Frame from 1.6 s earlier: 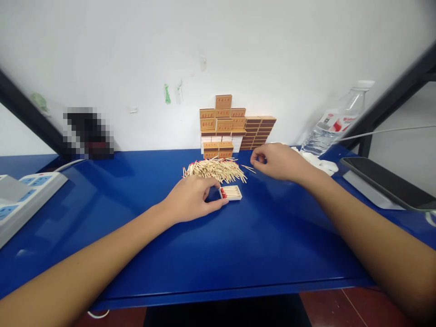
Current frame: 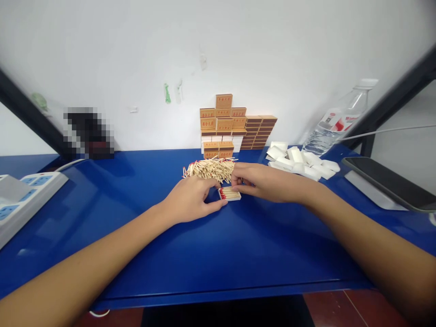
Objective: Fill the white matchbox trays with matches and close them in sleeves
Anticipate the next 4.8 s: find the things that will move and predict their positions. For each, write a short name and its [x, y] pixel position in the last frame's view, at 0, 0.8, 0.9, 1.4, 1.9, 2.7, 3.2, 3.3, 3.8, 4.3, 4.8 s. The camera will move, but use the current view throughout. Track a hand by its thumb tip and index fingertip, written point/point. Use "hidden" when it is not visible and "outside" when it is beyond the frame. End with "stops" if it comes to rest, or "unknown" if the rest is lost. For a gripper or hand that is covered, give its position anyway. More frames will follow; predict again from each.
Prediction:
white matchbox tray: [230, 193] [231, 192] [231, 190] [231, 185] [224, 171] [219, 165] [207, 166] [208, 166] [213, 168] hidden hidden
orange matchbox sleeve: [269, 117] [269, 117] [269, 117] [269, 117] [280, 108] [237, 158] [218, 161] [217, 166] [220, 166] [184, 147] [193, 145]
left hand: [226, 202]/[218, 196] [226, 200]/[221, 192] [226, 199]/[221, 191] [224, 194]/[221, 184] [219, 180]/[215, 169] [217, 176]/[214, 162] [216, 175]/[213, 158] [218, 179]/[216, 158] [219, 179]/[215, 160] [183, 152]/[180, 143] [192, 149]/[187, 143]
right hand: [235, 189]/[239, 190] [258, 161]/[263, 162] [274, 151]/[279, 151] [275, 113]/[279, 119] [284, 104]/[285, 117] [241, 148]/[245, 161] [230, 163]/[214, 150] [225, 173]/[211, 149] [223, 178]/[215, 149] [241, 156]/[237, 151] [242, 159]/[238, 159]

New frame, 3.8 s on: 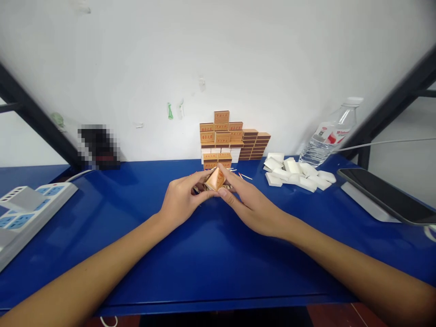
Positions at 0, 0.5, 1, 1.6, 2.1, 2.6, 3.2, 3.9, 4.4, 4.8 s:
orange matchbox sleeve: [218, 179] [186, 159] [195, 156] stops
white matchbox tray: hidden hidden hidden hidden [274, 180] [264, 189] [239, 205] [225, 210] stops
small bunch of red-tipped matches: hidden hidden hidden hidden hidden hidden hidden [239, 183] [245, 182] [231, 192]
left hand: [218, 191]/[214, 172] [185, 163]/[183, 155] [193, 159]/[189, 153] [190, 155]/[186, 152] [187, 173]/[187, 166] [209, 195]/[210, 195] [220, 212]/[215, 199] [220, 218]/[216, 208] stops
right hand: [220, 191]/[214, 163] [238, 168]/[235, 164] [240, 171]/[237, 171] [248, 169]/[245, 172] [271, 170]/[282, 171] [252, 187]/[269, 190] [240, 204]/[254, 206] [240, 187]/[249, 188] [248, 185]/[257, 192] [232, 192]/[239, 197]

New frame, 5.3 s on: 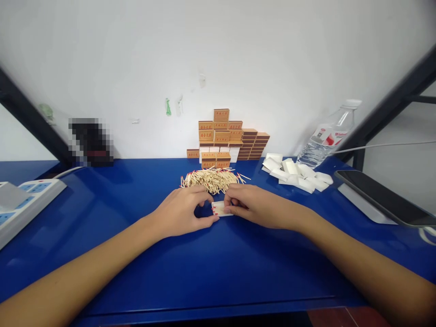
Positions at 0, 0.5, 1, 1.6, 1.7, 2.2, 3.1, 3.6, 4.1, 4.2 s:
small bunch of red-tipped matches: [220, 211] [221, 214] [222, 215] [224, 216] stops
small bunch of red-tipped matches: hidden hidden hidden hidden hidden hidden [243, 176] [242, 176] [242, 176] [231, 194]
right hand: [226, 208]/[231, 211] [222, 214]/[225, 216] [224, 215]/[223, 218] [228, 214]/[228, 214] [229, 213]/[229, 214] [227, 213]/[236, 215] [244, 178]/[251, 182] [245, 181]/[248, 181] [243, 181]/[247, 186] [233, 194]/[238, 198]

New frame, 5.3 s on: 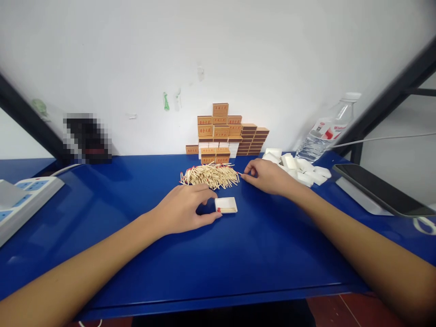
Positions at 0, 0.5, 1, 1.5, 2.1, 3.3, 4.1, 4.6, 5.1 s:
small bunch of red-tipped matches: [240, 174] [235, 175] [221, 203] [222, 206] [225, 207] hidden hidden hidden hidden
right hand: [243, 176]/[248, 176] [230, 176]/[238, 182] [222, 203]/[229, 207] [226, 205]/[231, 207] [238, 174]/[245, 180] [232, 187]/[238, 192] [234, 165]/[242, 172] [231, 175]/[242, 179] [226, 178]/[231, 181]

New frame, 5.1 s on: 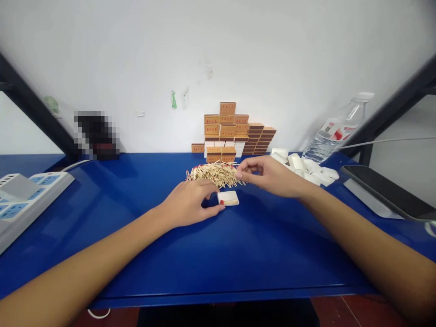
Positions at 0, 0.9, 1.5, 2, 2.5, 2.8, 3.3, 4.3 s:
small bunch of red-tipped matches: [238, 173] [228, 200] [230, 202] stops
right hand: [234, 177]/[238, 180] [234, 199]/[236, 201] [235, 201]/[237, 203] [233, 204]/[233, 206] [239, 179]/[243, 183] [240, 174]/[249, 178] [245, 182]/[254, 185] [241, 180]/[250, 184]

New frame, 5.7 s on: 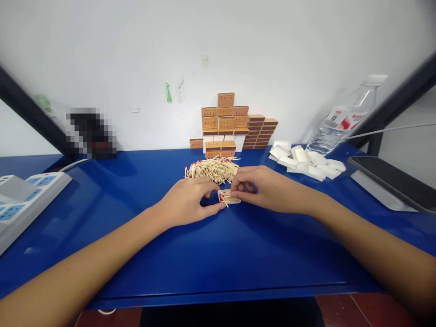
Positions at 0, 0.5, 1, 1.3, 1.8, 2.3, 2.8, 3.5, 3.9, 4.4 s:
right hand: [234, 194]/[236, 197] [234, 194]/[241, 197] [228, 199]/[235, 197] [233, 200]/[238, 201] [235, 194]/[238, 196] [236, 189]/[240, 192] [232, 193]/[235, 197] [231, 206]/[234, 208] [230, 197]/[236, 199] [248, 173]/[245, 173]

